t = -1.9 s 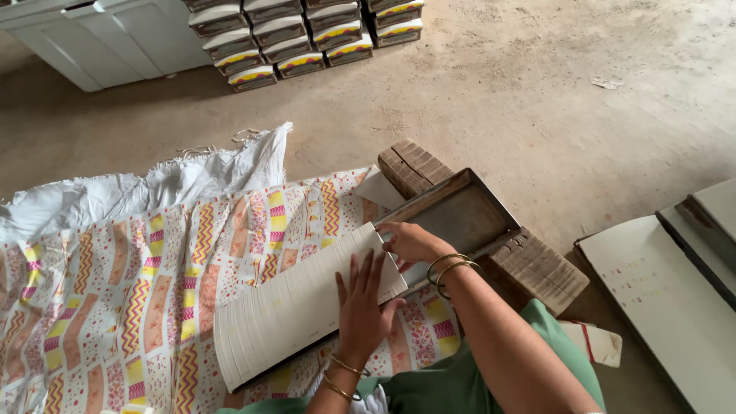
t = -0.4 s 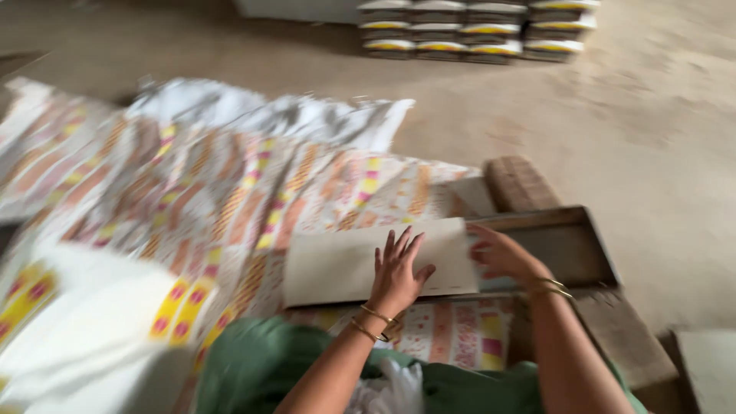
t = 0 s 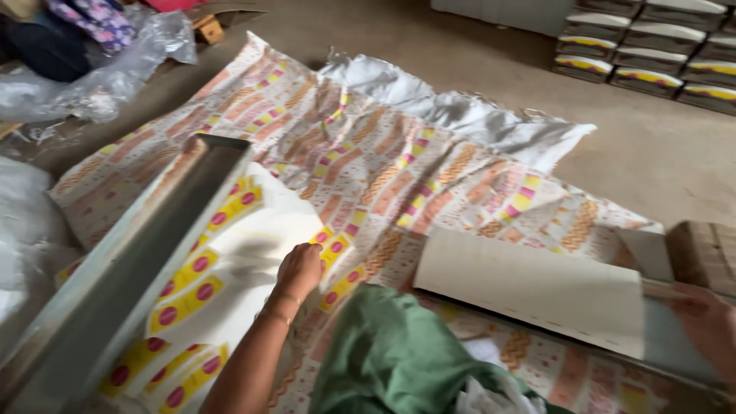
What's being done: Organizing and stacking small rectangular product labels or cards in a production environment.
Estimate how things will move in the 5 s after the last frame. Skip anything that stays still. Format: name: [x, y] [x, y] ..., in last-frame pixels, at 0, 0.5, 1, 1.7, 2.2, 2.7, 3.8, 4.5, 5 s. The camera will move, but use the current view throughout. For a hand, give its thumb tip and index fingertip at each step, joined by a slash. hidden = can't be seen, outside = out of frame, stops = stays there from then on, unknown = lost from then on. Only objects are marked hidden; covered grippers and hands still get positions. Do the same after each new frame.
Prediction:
stack of yellow and pink labels: [330, 251] [330, 251] [330, 251] [330, 251] [330, 251] [330, 251] [312, 245] [307, 242] [306, 242]
left hand: [324, 259]/[323, 252] [338, 229]/[341, 231] [343, 226]/[346, 228] [339, 223]/[339, 226] [341, 230]/[343, 233] [333, 243]/[339, 237] [231, 245]/[225, 234] [237, 254]/[240, 252] [236, 253]/[238, 252]
right hand: [669, 306]/[667, 289] [629, 309]/[629, 297] [441, 288]/[434, 274] [349, 244]/[353, 240] [335, 269]/[350, 259] [323, 255]/[334, 244] [314, 221]/[328, 224] [314, 217]/[327, 225] [306, 218]/[328, 222]

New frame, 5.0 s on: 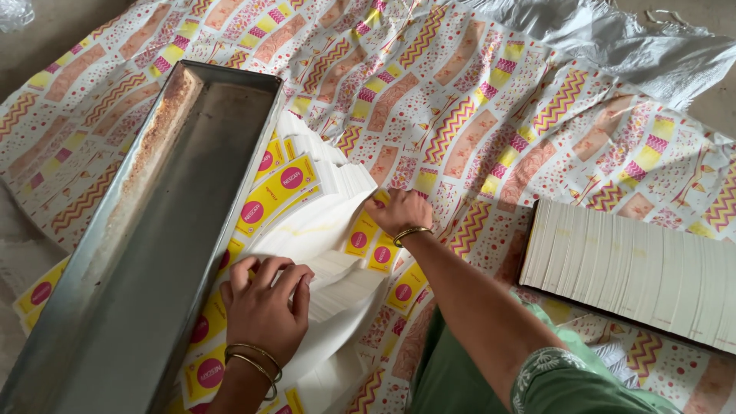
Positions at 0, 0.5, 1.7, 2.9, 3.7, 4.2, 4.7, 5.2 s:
stack of yellow and pink labels: [373, 235] [373, 238] [375, 249] [378, 240] [383, 235] [551, 219] outside outside
left hand: [305, 284]/[307, 281] [302, 285]/[305, 283] [307, 287]/[309, 284] [310, 286]/[310, 284] [310, 283]/[310, 283] [285, 279]/[285, 258] [346, 288]/[350, 268] outside
right hand: [367, 200]/[392, 199] [356, 218]/[386, 207] [357, 230]/[387, 214] [361, 218]/[388, 201] [373, 211]/[405, 198] [568, 181]/[595, 180] [700, 341]/[729, 338] outside

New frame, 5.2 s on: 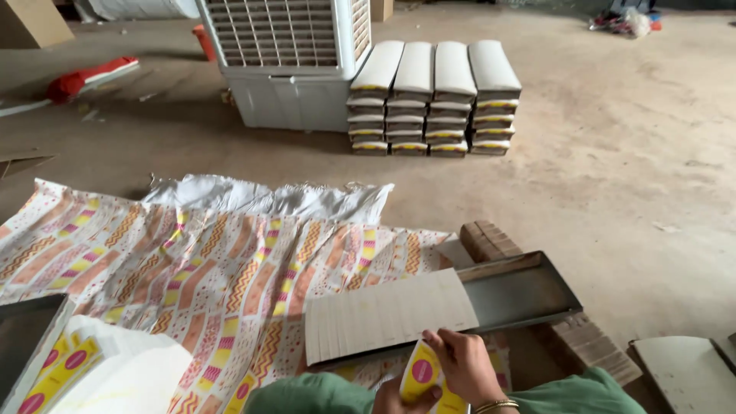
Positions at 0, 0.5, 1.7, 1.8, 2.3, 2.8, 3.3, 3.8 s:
stack of yellow and pink labels: [428, 377] [415, 386] [452, 373] [446, 373] [434, 373] [534, 401] outside outside
left hand: [433, 393]/[429, 368] [402, 372]/[408, 380] [335, 367]/[336, 362] [322, 367]/[330, 362] [435, 367]/[420, 358] outside/[511, 370] outside/[614, 394] [549, 389]/[554, 369]
right hand: [424, 339]/[433, 348] [419, 371]/[419, 383] [451, 358]/[440, 361] [452, 356]/[440, 359] [461, 368]/[424, 369] outside/[539, 398] outside/[647, 410] outside

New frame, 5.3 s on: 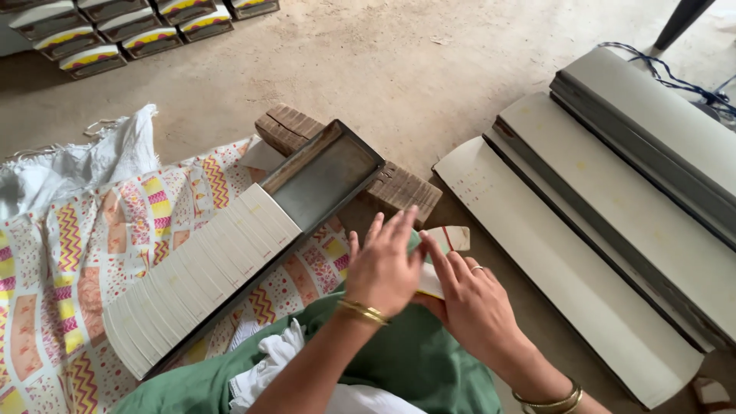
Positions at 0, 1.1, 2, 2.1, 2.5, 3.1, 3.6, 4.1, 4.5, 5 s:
stack of yellow and pink labels: [430, 282] [411, 276] [435, 283] [432, 282] [414, 290] [272, 192] [267, 195] [277, 197] stops
left hand: [424, 247]/[411, 205] [351, 269]/[380, 239] [446, 265]/[421, 248] [444, 279]/[420, 246] [384, 284]/[397, 263] [200, 282]/[184, 249] [255, 249]/[248, 234] [295, 230]/[265, 198] [301, 227]/[273, 195] [295, 206]/[253, 172]
right hand: [416, 301]/[435, 236] [418, 300]/[428, 258] [426, 289]/[449, 269] [423, 289]/[450, 272] [427, 302]/[432, 269] [282, 196]/[292, 188] [271, 202]/[288, 194] [273, 177]/[283, 179] [274, 173]/[286, 182] [277, 179]/[282, 186]

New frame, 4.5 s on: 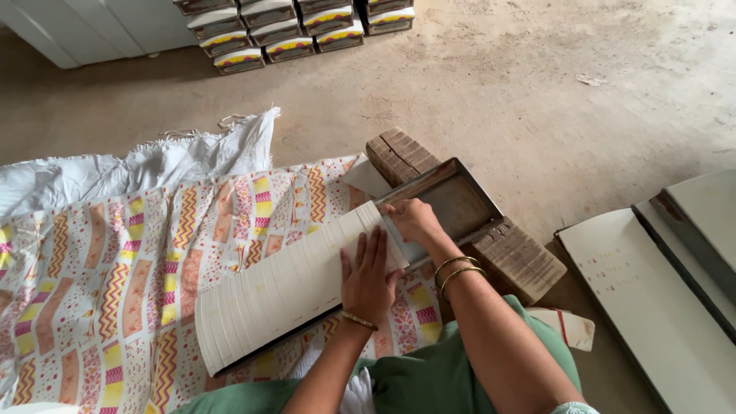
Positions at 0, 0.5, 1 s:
left hand: [401, 273]/[380, 232] [402, 254]/[368, 209] [403, 266]/[379, 224]
right hand: [384, 206]/[391, 216] [383, 211]/[386, 217] [389, 226]/[378, 210]

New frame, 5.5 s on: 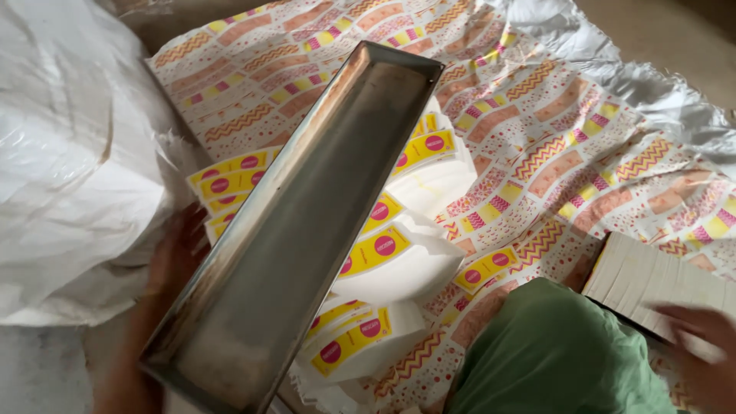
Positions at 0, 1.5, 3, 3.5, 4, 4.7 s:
left hand: [186, 218]/[206, 207] [107, 297]/[147, 264] [417, 278]/[420, 229] [416, 267]/[425, 223] [396, 256]/[385, 221] [398, 245]/[402, 206]
right hand: [620, 317]/[620, 296] [448, 260]/[440, 234] [515, 312]/[512, 303] [516, 311]/[513, 303] [435, 265]/[435, 237] [435, 232]/[425, 225]

